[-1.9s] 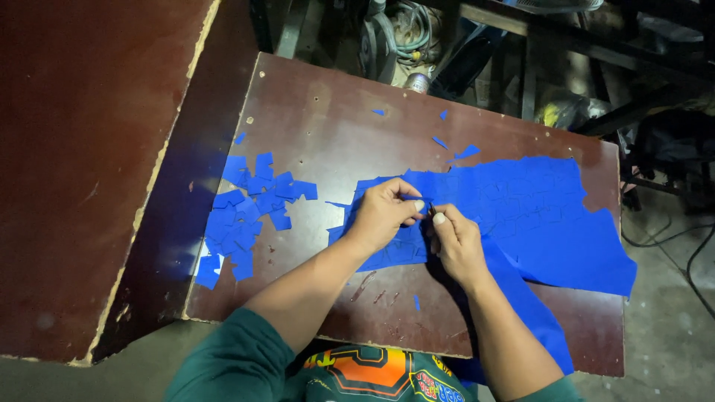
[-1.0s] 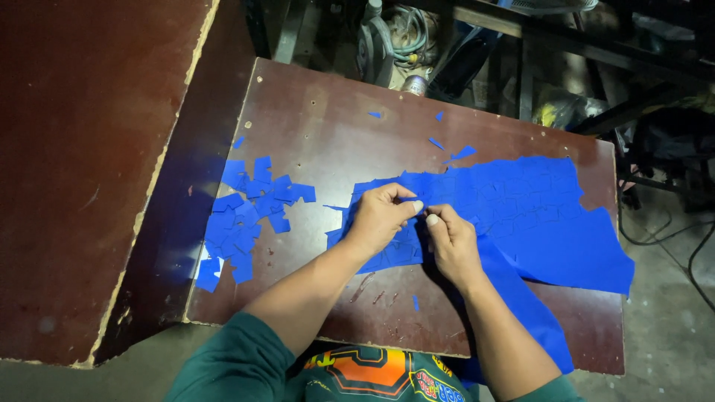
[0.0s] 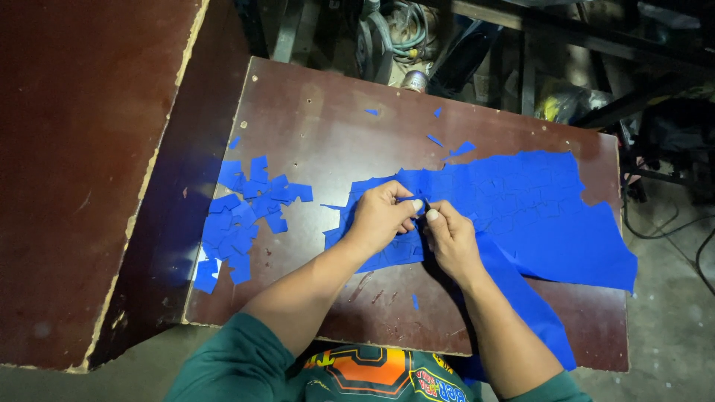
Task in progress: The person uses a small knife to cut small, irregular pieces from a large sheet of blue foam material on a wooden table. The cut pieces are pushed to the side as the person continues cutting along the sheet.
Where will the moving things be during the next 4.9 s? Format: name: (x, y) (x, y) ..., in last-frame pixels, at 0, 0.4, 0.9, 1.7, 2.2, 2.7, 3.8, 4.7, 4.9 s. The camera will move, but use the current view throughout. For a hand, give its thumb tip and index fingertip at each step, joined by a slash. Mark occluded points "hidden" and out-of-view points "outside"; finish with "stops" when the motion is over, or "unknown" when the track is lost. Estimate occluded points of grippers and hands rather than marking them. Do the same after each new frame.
small black cutting tool: (428, 207) (427, 206) (429, 205) (447, 201) (430, 210) (429, 206) (431, 205) (449, 207) (461, 205)
small blue foam piece: (418, 201) (417, 202) (420, 203) (423, 204) (418, 200) (418, 206) (421, 212) stops
left hand: (417, 205)/(417, 202) (418, 206)/(419, 203) (417, 212)/(420, 206) (420, 211)/(419, 206) (412, 198)/(410, 196) (413, 200)/(412, 199) (418, 207)/(417, 204) (420, 221)/(425, 207) (426, 226)/(426, 215)
right hand: (433, 211)/(421, 217) (435, 211)/(423, 216) (435, 209)/(425, 216) (443, 209)/(435, 208) (434, 213)/(416, 216) (432, 212)/(420, 217) (435, 211)/(423, 219) (431, 216)/(433, 212) (438, 209)/(444, 207)

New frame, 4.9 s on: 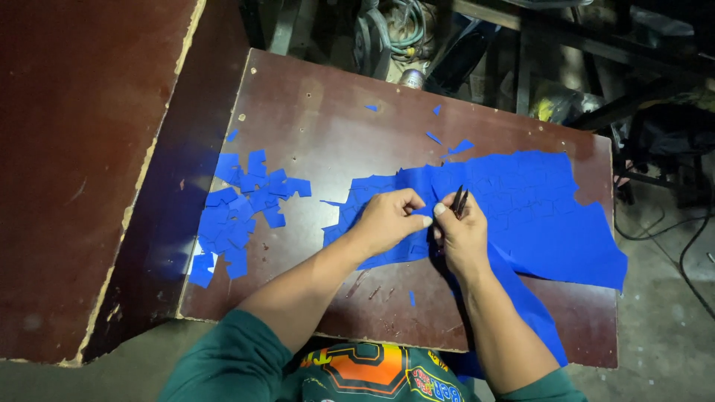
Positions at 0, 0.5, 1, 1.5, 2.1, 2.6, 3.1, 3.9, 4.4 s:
small black cutting tool: (459, 203) (430, 206) (429, 206) (428, 206) (429, 204) (430, 204) (429, 204) (430, 203) (448, 202)
small blue foam piece: (422, 213) (418, 194) (418, 196) (418, 197) (419, 197) (421, 201) (421, 203) (421, 201) (413, 199)
left hand: (424, 223)/(423, 212) (409, 194)/(410, 192) (409, 198)/(412, 195) (410, 199)/(414, 196) (413, 200)/(416, 197) (413, 204)/(416, 199) (413, 207)/(417, 203) (413, 203)/(415, 199) (408, 197)/(417, 189)
right hand: (436, 207)/(442, 205) (435, 211)/(418, 208) (432, 210)/(418, 215) (432, 209)/(419, 215) (433, 207)/(419, 213) (433, 208)/(424, 223) (433, 208)/(424, 223) (435, 210)/(418, 210) (453, 200)/(435, 197)

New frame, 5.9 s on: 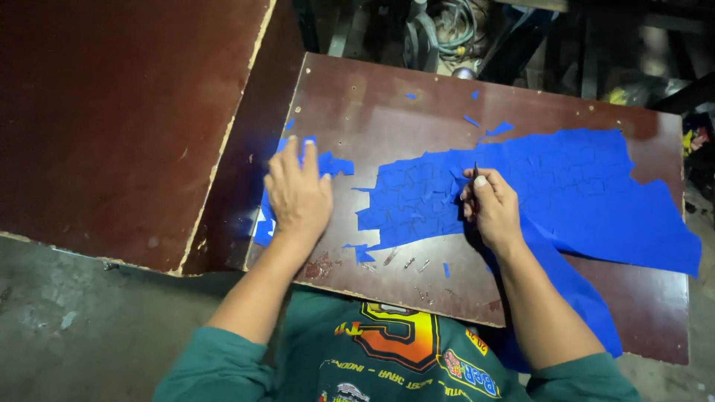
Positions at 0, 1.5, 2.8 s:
large blue foam sheet: (536, 192) (535, 169) (548, 139)
small black cutting tool: (475, 178) (467, 189) (506, 226)
left hand: (324, 176)/(310, 144) (400, 220)/(396, 220) (453, 234)/(444, 242)
right hand: (479, 179)/(466, 174) (468, 199)/(475, 180) (496, 230)/(493, 222)

